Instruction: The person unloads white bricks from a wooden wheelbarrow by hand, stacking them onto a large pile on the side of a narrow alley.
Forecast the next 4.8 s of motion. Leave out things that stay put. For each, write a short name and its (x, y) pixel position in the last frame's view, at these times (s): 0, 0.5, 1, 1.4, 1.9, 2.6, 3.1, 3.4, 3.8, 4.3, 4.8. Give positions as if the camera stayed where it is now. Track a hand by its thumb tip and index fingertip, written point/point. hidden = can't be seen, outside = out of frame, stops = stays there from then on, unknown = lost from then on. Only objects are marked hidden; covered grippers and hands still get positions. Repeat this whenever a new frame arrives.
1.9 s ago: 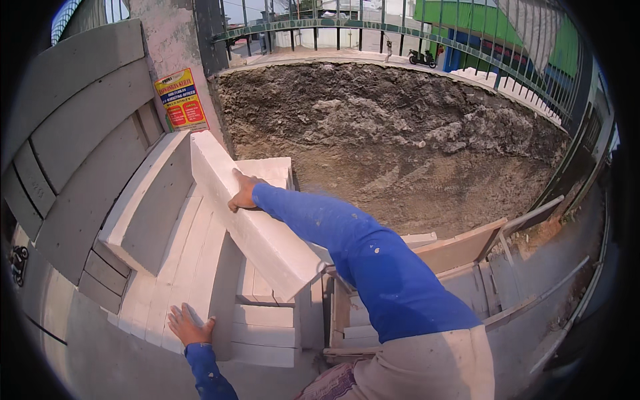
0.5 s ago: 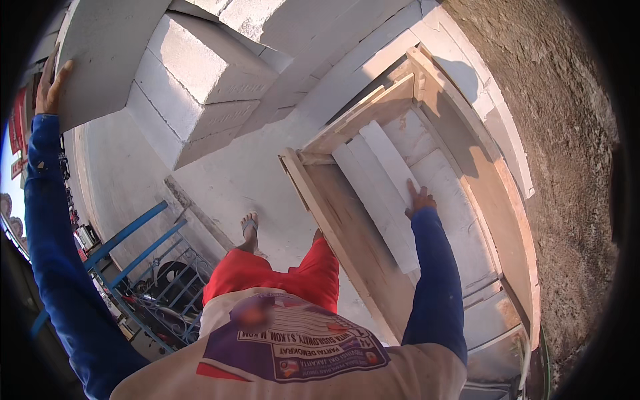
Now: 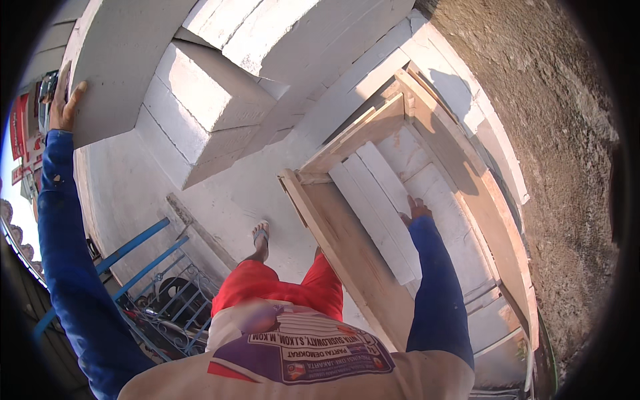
long white brick: (120, 65) (120, 65) (184, 3) (147, 10) (172, 24) (257, 8) (402, 209) (436, 258) (434, 201) (413, 183) (413, 196)
left hand: (82, 84)/(71, 64) (108, 74)/(85, 53) (90, 120)/(107, 93) (91, 140)/(119, 111) (171, 213)/(173, 182) (200, 108)/(186, 82) (207, 103)/(184, 78) (203, 101)/(180, 77) (192, 104)/(172, 79) (180, 108)/(167, 80) (171, 113)/(162, 83)
right hand: (401, 216)/(410, 196) (316, 140)/(336, 117) (192, 82)/(231, 39) (81, 126)/(129, 60) (68, 150)/(128, 68) outside (400, 309)/(535, 211) (442, 326)/(478, 276) (442, 241)/(443, 205) (419, 210)/(419, 183) (376, 164)/(389, 149)

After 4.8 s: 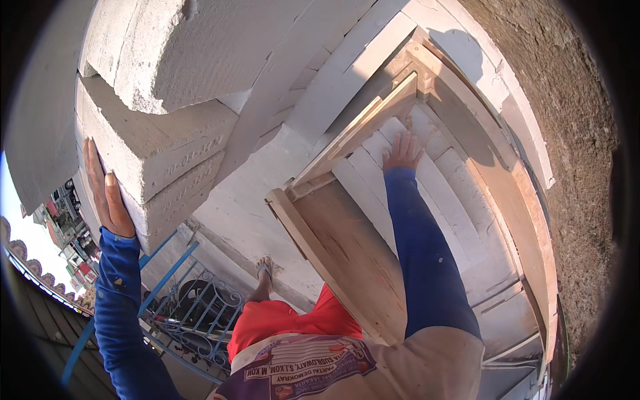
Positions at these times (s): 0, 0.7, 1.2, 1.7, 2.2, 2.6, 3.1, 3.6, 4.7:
long white brick: (432, 187) (405, 149) stops
long white brick: (42, 110) (42, 110) (42, 110) (52, 60) (83, 16) (114, 25) outside (460, 282) (445, 159)
left hand: (108, 178)/(91, 142) (140, 163)/(108, 137) (77, 173)/(86, 163) (80, 171)/(99, 134) (114, 194)/(150, 151) (138, 134)/(130, 112) (145, 134)/(117, 119) (138, 140)/(109, 123) unknown
right hand: (386, 152)/(400, 134) (392, 151)/(401, 148) (223, 83)/(268, 48) (44, 111)/(83, 39) unknown

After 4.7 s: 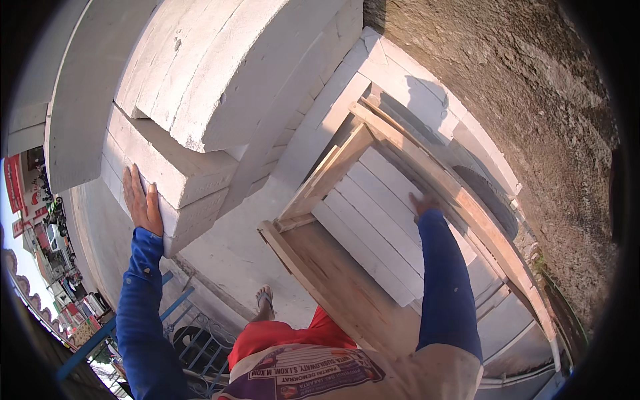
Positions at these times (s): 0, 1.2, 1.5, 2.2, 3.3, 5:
long white brick: (406, 192) hidden hidden hidden hidden (409, 209)
long white brick: hidden hidden hidden hidden (85, 28) (419, 198)
right hand: (414, 211)/(412, 194) (118, 111)/(121, 54) unknown

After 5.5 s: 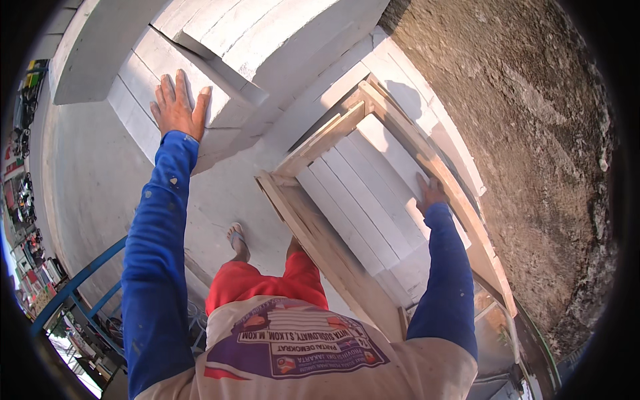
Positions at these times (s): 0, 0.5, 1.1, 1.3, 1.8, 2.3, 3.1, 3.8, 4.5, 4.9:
long white brick: (412, 172) (416, 172) (422, 180) (425, 176) stops
long white brick: (98, 50) (98, 50) (98, 50) (98, 50) (98, 50) (98, 50) (82, 29) outside (272, 47) (417, 239)
right hand: (419, 205)/(419, 173) (422, 201)/(428, 173) (466, 248)/(457, 245) (464, 240)/(458, 233) (419, 208)/(413, 205) (312, 120)/(310, 118) (143, 31)/(179, 21) outside (250, 18)/outside (406, 302)/(469, 253)

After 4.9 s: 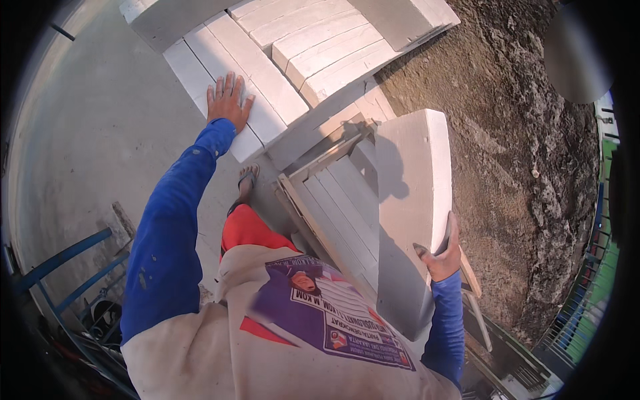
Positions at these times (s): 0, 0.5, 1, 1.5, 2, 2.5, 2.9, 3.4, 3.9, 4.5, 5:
long white brick: (413, 220) (385, 225) (387, 209) (378, 210) (376, 201) (385, 198) stops
right hand: (420, 248)/(451, 212) (386, 251)/(395, 221) (388, 228)/(393, 213) (420, 254)/(413, 263) (411, 242)/(404, 257) (330, 154)/(337, 154) (309, 40)/(333, 35) outside outside outside outside

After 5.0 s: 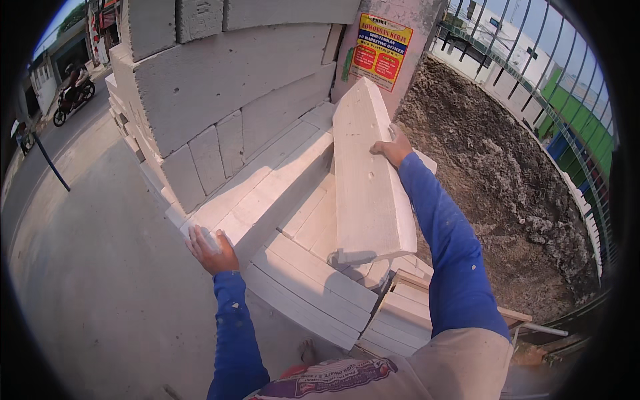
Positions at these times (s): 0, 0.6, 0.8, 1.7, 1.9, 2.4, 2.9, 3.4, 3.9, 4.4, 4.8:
long white brick: (370, 175) (475, 319) (463, 335) (427, 333) (425, 333) (417, 338) (414, 331) (416, 326) (416, 326) hidden hidden
long white brick: (280, 195) (280, 195) (280, 195) (280, 195) (280, 195) (280, 195) (280, 195) (280, 195) (267, 201) (323, 216) (333, 221)
left hand: (219, 233)/(199, 225) (293, 272)/(261, 264) (335, 307)/(311, 300) (324, 306)/(304, 298) (375, 316)/(364, 303) (395, 325)/(400, 329) (406, 314)/(399, 320) (277, 289)/(264, 280) (190, 249)/(206, 235) (283, 289)/(288, 284) (319, 301)/(317, 291)
right hand: (376, 149)/(393, 128) (491, 328)/(496, 296) (475, 344)/(472, 322) (436, 342)/(435, 328) (459, 337)/(467, 329) (470, 348)/(460, 353) (463, 343)/(454, 349) (424, 327)/(430, 324) (407, 308)/(412, 304) (314, 194)/(340, 180) (326, 208)/(344, 181)

